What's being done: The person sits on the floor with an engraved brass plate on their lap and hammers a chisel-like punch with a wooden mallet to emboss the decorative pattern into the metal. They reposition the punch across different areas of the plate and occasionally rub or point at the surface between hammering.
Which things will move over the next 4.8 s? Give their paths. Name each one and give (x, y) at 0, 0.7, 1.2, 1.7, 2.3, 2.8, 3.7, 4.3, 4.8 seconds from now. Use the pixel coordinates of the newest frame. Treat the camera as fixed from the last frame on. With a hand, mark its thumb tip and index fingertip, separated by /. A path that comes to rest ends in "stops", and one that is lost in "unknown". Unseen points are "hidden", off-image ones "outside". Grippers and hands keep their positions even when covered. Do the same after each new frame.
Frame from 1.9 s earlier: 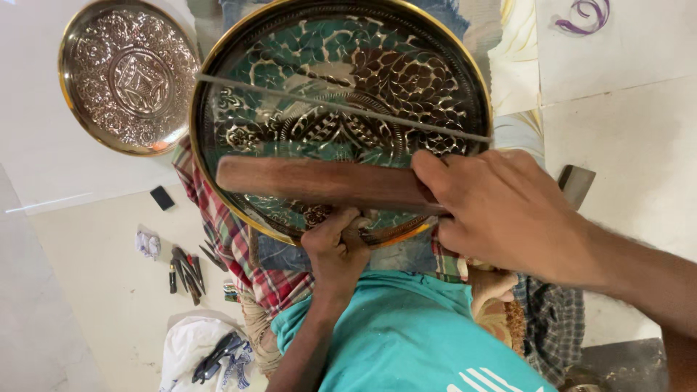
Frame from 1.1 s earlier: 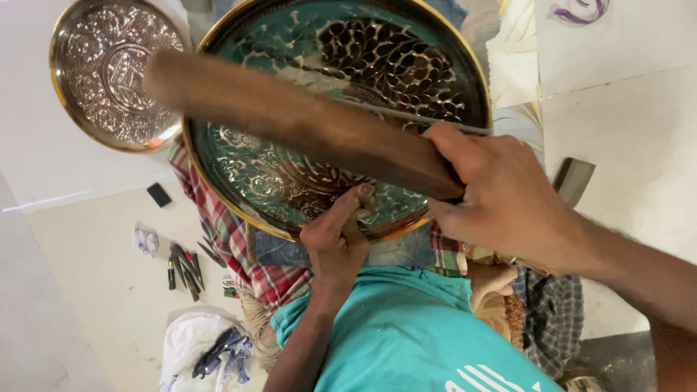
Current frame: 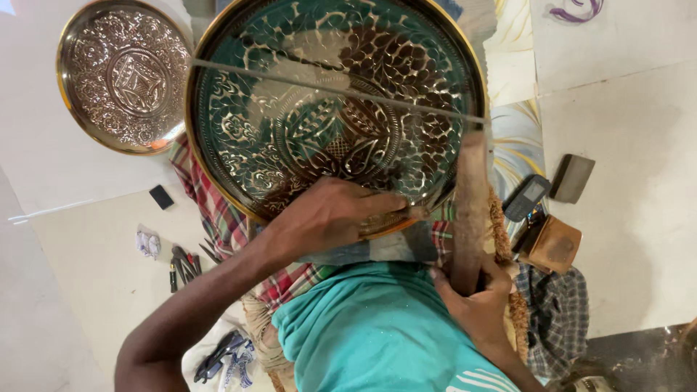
wooden stick mallet: (470, 212) (446, 177) (472, 184) (431, 185) (430, 196) (491, 221) (446, 192) (481, 193) (458, 184)
small metal chisel punch: (405, 211) (396, 188) (399, 195) (400, 196) (400, 203) (409, 213) (406, 199) (409, 201) (405, 195)
left hand: (364, 222)/(402, 198) (354, 205)/(403, 185) (363, 207)/(405, 190) (357, 204)/(411, 191) (375, 211)/(408, 200) (392, 218)/(409, 208) (378, 212)/(403, 191) (388, 213)/(409, 195) (375, 212)/(403, 189)
right hand: (436, 270)/(449, 259) (458, 238)/(472, 223) (447, 242)/(460, 224) (438, 242)/(453, 213) (432, 240)/(453, 218) (430, 238)/(448, 218) (431, 248)/(440, 222) (454, 239)/(467, 227) (437, 240)/(447, 216)

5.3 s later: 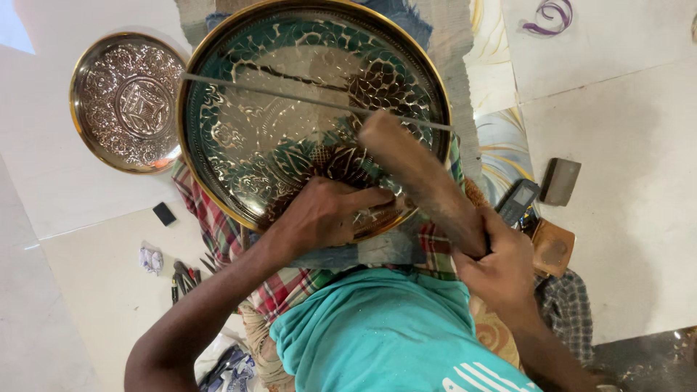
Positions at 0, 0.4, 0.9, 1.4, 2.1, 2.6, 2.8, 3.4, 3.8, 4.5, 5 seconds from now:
wooden stick mallet: (425, 184) (415, 191) (479, 196) (518, 204) (565, 257) (348, 183) (328, 164) (316, 161) (310, 169) (296, 139) (332, 162)
small metal chisel punch: (392, 203) (387, 205) (399, 209) (400, 212) (337, 188) (325, 209) (332, 203) (333, 201) (330, 202) (340, 197) (338, 196)
left hand: (362, 219)/(389, 195) (364, 221)/(393, 193) (377, 226)/(394, 202) (361, 222)/(397, 201) (347, 204)/(343, 175) (322, 209)/(337, 197) (324, 204)/(342, 186) (325, 200)/(343, 189) (323, 199)/(341, 192) (323, 204)/(342, 193) (324, 206)/(340, 192)
right hand: (449, 247)/(462, 225) (451, 245)/(456, 221) (447, 243)/(460, 231) (442, 238)/(453, 228) (411, 242)/(440, 231) (433, 238)/(435, 193) (433, 219)/(428, 168) (437, 209)/(427, 159) (427, 213)/(415, 158) (425, 211)/(415, 164) (435, 216)/(429, 169)

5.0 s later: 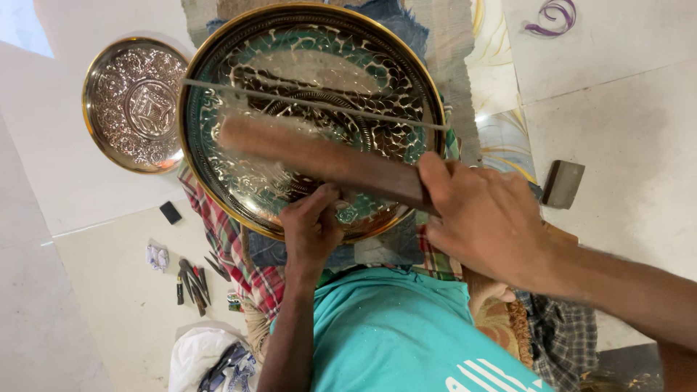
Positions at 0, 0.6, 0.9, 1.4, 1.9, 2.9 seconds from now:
wooden stick mallet: (332, 163) (325, 169) (359, 126) (380, 162) (362, 170) (374, 168)
small metal chisel punch: (340, 197) (335, 200) (327, 182) (361, 192) (345, 197) (358, 197)
left hand: (326, 206)/(341, 193) (329, 198)/(340, 189) (331, 192)/(340, 188) (330, 206)/(359, 188) (327, 206)/(349, 194) (328, 212)/(358, 192)
right hand: (434, 218)/(428, 171) (429, 208)/(427, 161) (411, 227)/(418, 202) (429, 230)/(443, 199) (446, 229)/(450, 194) (443, 237)/(450, 202)

